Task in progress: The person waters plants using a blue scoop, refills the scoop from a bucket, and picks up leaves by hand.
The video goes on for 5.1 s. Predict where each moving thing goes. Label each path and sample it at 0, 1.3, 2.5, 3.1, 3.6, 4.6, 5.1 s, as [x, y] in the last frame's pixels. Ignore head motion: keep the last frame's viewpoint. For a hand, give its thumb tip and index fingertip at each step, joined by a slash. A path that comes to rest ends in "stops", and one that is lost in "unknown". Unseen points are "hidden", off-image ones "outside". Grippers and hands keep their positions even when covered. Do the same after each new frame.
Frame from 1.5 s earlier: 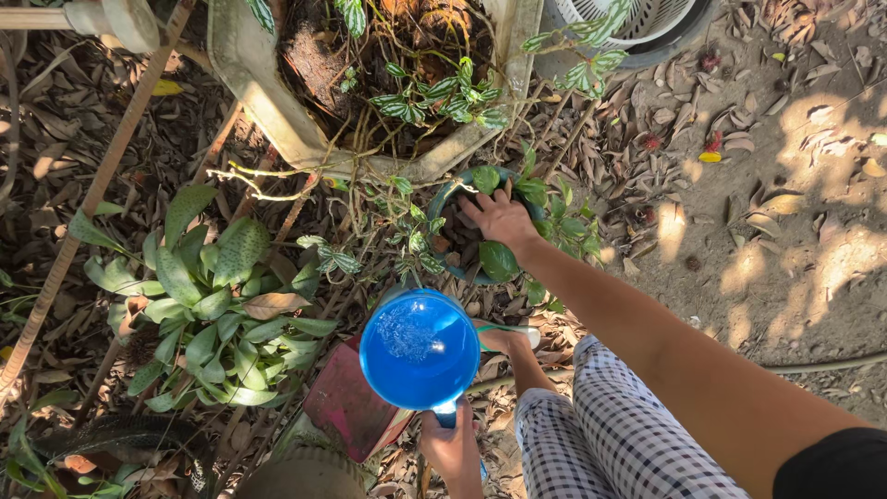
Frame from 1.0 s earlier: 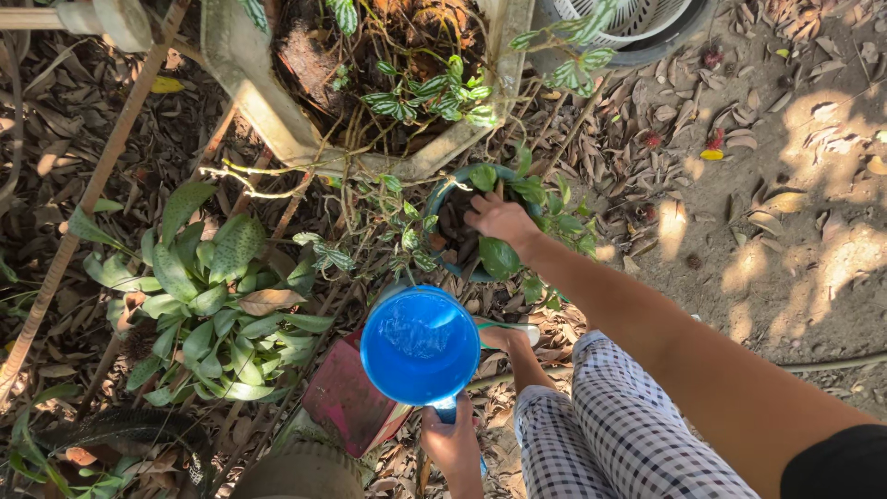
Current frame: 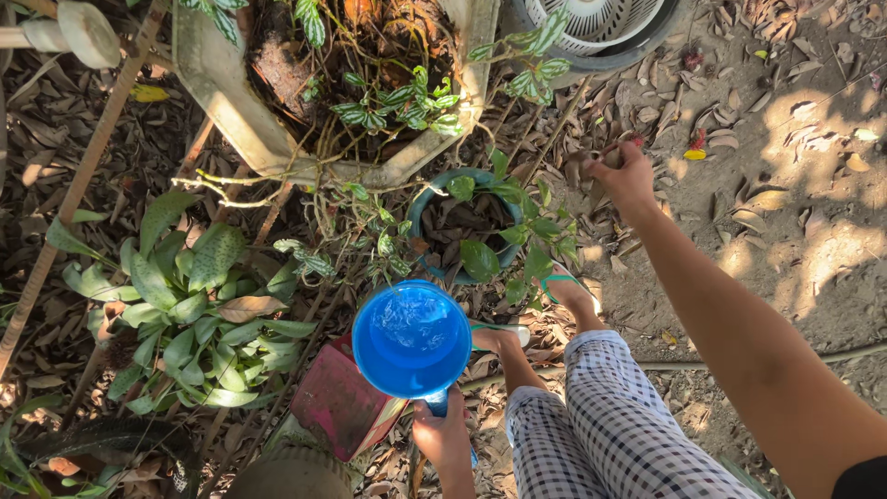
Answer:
handful of dry brown leaves: [459, 222] [459, 222] [450, 237] [506, 178] [608, 156] hidden hidden
right hand: [589, 167]/[604, 160] [474, 270]/[441, 225] [471, 236]/[457, 225] [516, 199]/[516, 185] [596, 178]/[605, 166] [516, 202]/[514, 187] [489, 232]/[471, 207]

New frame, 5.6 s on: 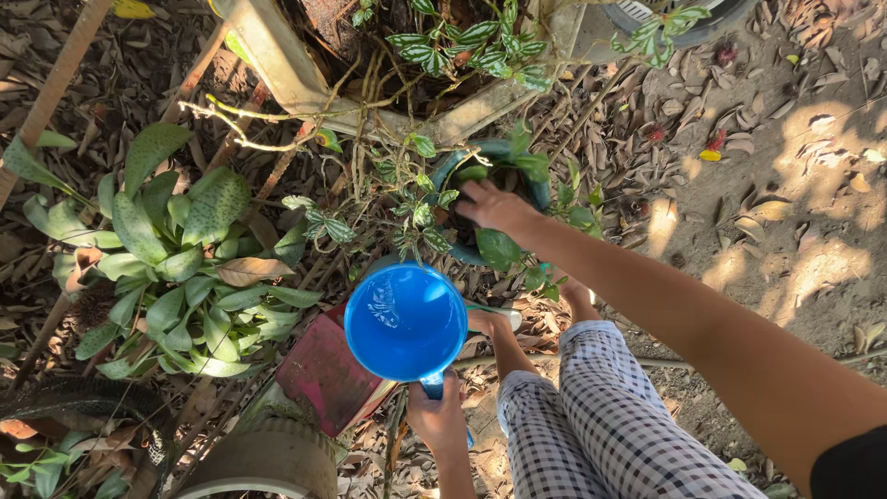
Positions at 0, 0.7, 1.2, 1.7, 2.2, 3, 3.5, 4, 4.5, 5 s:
small bunch of dry leaves: hidden hidden [478, 205] [566, 144] hidden hidden hidden hidden hidden hidden
small clump of leaf debris: hidden hidden hidden hidden hidden hidden [447, 226] [480, 247] [614, 144] hidden
right hand: [499, 224]/[462, 208] [478, 220]/[462, 206] [501, 230]/[476, 216] [569, 156]/[564, 140] [613, 166]/[604, 147] [465, 235]/[452, 206] [451, 243]/[446, 226] [494, 252]/[475, 248] [610, 150]/[611, 133] [434, 239]/[428, 211]

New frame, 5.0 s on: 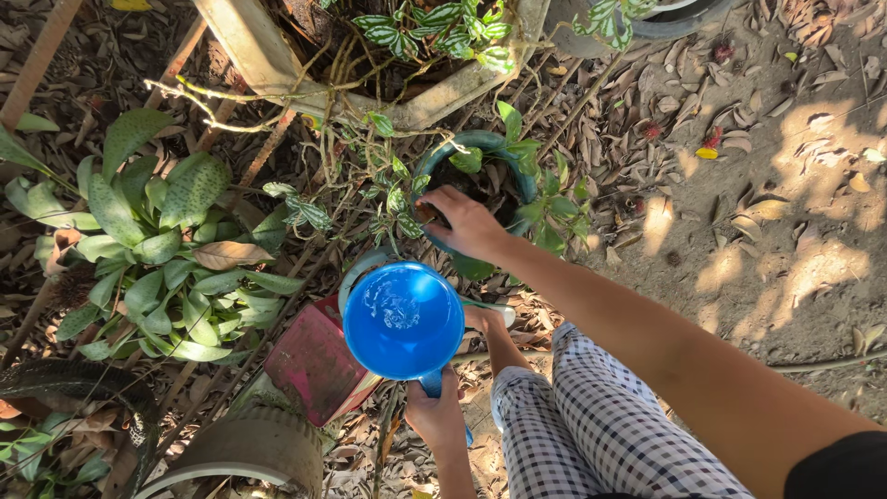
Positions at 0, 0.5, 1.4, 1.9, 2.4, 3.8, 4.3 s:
dry brown leaf: [428, 213] [453, 206] hidden hidden hidden hidden hidden
right hand: [428, 228]/[422, 200] [464, 212]/[456, 208] [489, 187]/[496, 172] [491, 195]/[480, 184] [512, 190]/[500, 180] [493, 211]/[486, 203] [468, 195]/[460, 190]

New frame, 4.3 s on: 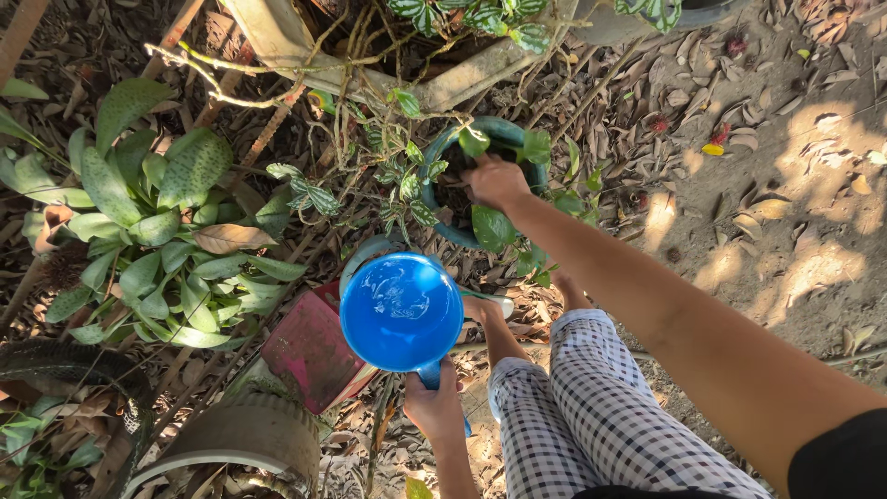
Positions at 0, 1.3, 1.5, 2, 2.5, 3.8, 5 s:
pinch of dark leaf scraps: hidden hidden hidden hidden hidden [500, 183] [597, 136]
right hand: [474, 186]/[466, 180] [505, 270]/[490, 264] [508, 237]/[485, 222] [493, 238]/[459, 227] [487, 233]/[468, 221] [520, 217]/[515, 201] [587, 153]/[591, 132]

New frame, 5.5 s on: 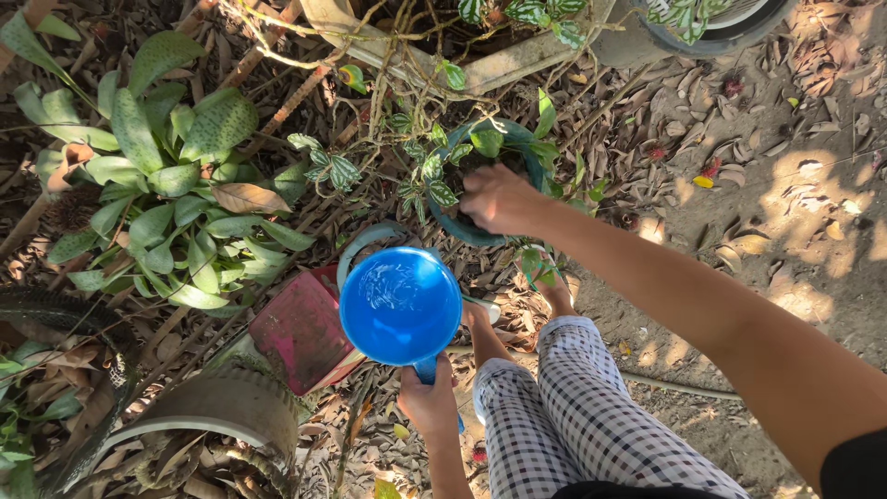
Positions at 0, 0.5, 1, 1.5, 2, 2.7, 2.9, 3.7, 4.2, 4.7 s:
blue plastic water scoop: [401, 308] [395, 313] [400, 307] [398, 306] [398, 308] [395, 307] [402, 306] [473, 300] [552, 319] [607, 380]
bits of dry leaves: hidden [469, 190] [509, 181] [594, 156] hidden hidden hidden hidden hidden hidden
left hand: [442, 355]/[437, 360] [439, 358]/[433, 359] [442, 354]/[436, 359] [439, 354]/[433, 356] [439, 355]/[434, 358] [435, 356]/[428, 366] [437, 359]/[428, 368] [487, 393]/[456, 389] [550, 435]/[510, 431] [573, 486]/[532, 473]
right hand: [478, 218]/[467, 212] [490, 221]/[490, 219] [500, 191]/[501, 186] [587, 158]/[583, 139] [446, 213]/[442, 202] [623, 204]/[621, 192] [658, 197]/[678, 178] [516, 206]/[502, 212] [527, 191]/[518, 194] [564, 207]/[541, 191]

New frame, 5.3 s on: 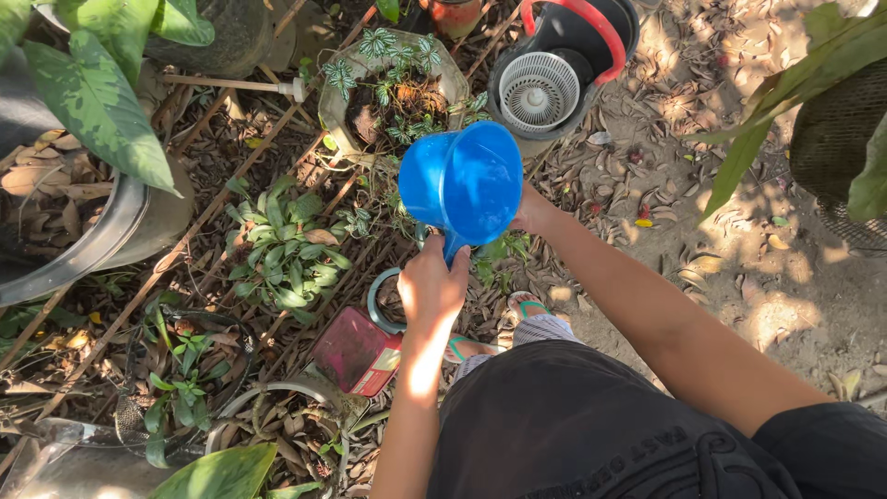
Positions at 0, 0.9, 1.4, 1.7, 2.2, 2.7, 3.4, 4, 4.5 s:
blue plastic water scoop: [463, 184] [471, 187] [476, 170] [431, 160] [380, 150] [387, 143] [377, 147] [434, 141] [462, 143]
left hand: [464, 247]/[446, 250] [465, 249]/[446, 249] [467, 236]/[448, 236] [433, 226]/[418, 229] [392, 221]/[376, 225] [395, 219]/[379, 225] [389, 223]/[374, 229] [436, 217]/[416, 218] [457, 220]/[438, 219]
right hand: [481, 185]/[473, 184] [498, 222]/[494, 201] [486, 206]/[481, 208] [471, 195]/[466, 188] [434, 176]/[431, 178] [433, 163]/[430, 178] [444, 172]/[442, 177] [457, 175]/[455, 152] [465, 177]/[458, 173]

